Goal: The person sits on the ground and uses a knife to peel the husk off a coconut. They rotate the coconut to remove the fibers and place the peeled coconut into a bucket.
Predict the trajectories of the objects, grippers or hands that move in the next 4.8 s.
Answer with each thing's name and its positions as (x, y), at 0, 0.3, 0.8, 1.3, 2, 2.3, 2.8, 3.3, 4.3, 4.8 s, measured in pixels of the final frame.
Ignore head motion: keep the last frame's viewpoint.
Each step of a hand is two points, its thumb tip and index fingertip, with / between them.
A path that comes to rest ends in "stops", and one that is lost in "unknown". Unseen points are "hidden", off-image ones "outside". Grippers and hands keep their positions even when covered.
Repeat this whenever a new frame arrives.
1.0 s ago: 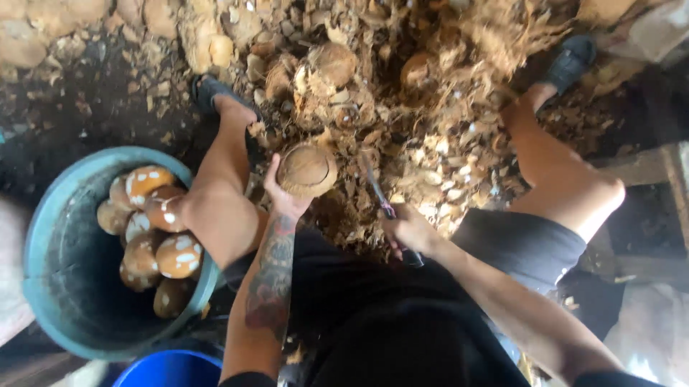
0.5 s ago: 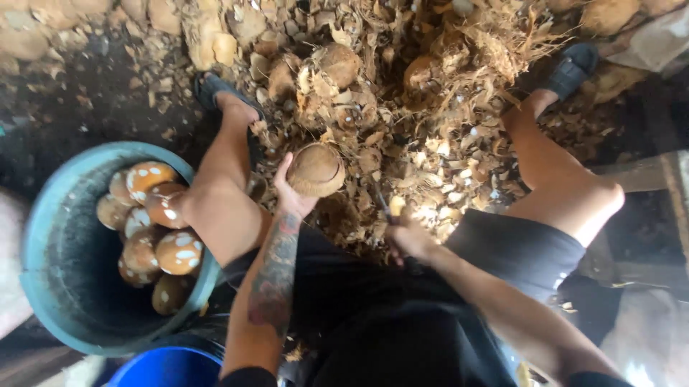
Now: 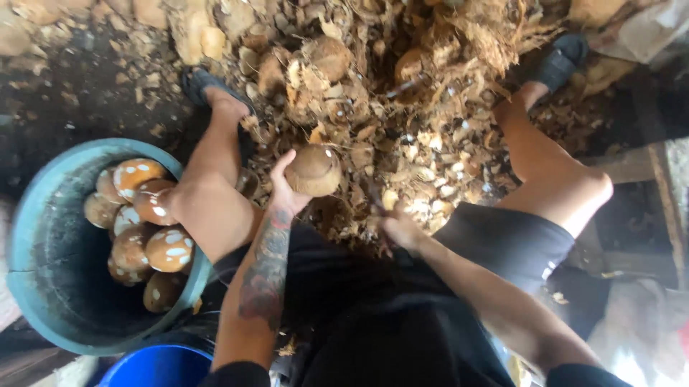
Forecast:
brown coconut: (313, 170) (310, 170) (308, 168) (303, 159) (308, 172) (307, 163) (307, 172) (305, 164) (308, 171) (297, 164)
machete knife: (377, 204) (459, 171) (397, 153) (361, 163) (416, 170) (369, 190) (353, 195) (339, 187) (409, 197) (416, 182)
left hand: (291, 149)/(307, 146) (293, 154)/(304, 148) (289, 151)/(295, 151) (283, 149)/(299, 145) (285, 152)/(296, 147) (277, 147)/(300, 143) (285, 147)/(303, 147) (287, 140)/(306, 145) (287, 148)/(302, 152) (270, 144)/(287, 148)
right hand: (370, 224)/(377, 232) (378, 228)/(387, 192) (374, 212)/(373, 214) (371, 220)/(372, 219) (360, 213)/(371, 211) (366, 228)/(373, 226) (359, 231)/(367, 233) (365, 225)/(369, 222) (362, 234)/(365, 219) (371, 225)/(375, 215)

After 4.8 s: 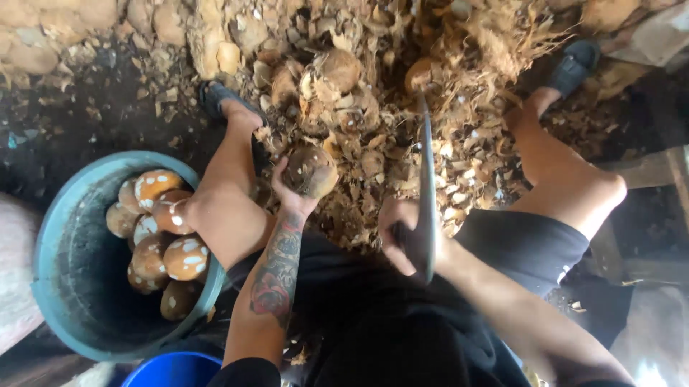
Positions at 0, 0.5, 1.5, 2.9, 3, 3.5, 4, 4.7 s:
brown coconut: (309, 171) (312, 167) (306, 169) (321, 175) (323, 172) (328, 185) (322, 178) (319, 178)
machete knife: (426, 188) (381, 150) (371, 186) (464, 159) (391, 183) (443, 179) (384, 170) (467, 198)
left hand: (283, 152)/(300, 155) (279, 158)/(301, 143) (282, 153)/(296, 146) (311, 151)/(305, 161) (308, 153)/(305, 161) (319, 162)/(323, 168) (301, 155)/(301, 162) (302, 155)/(319, 162)
right hand: (381, 230)/(385, 220) (386, 209)/(379, 207) (377, 227)/(384, 248) (372, 213)/(371, 206) (363, 226)/(370, 217) (382, 219)/(388, 212) (385, 230)/(387, 230) (384, 236)/(400, 235)

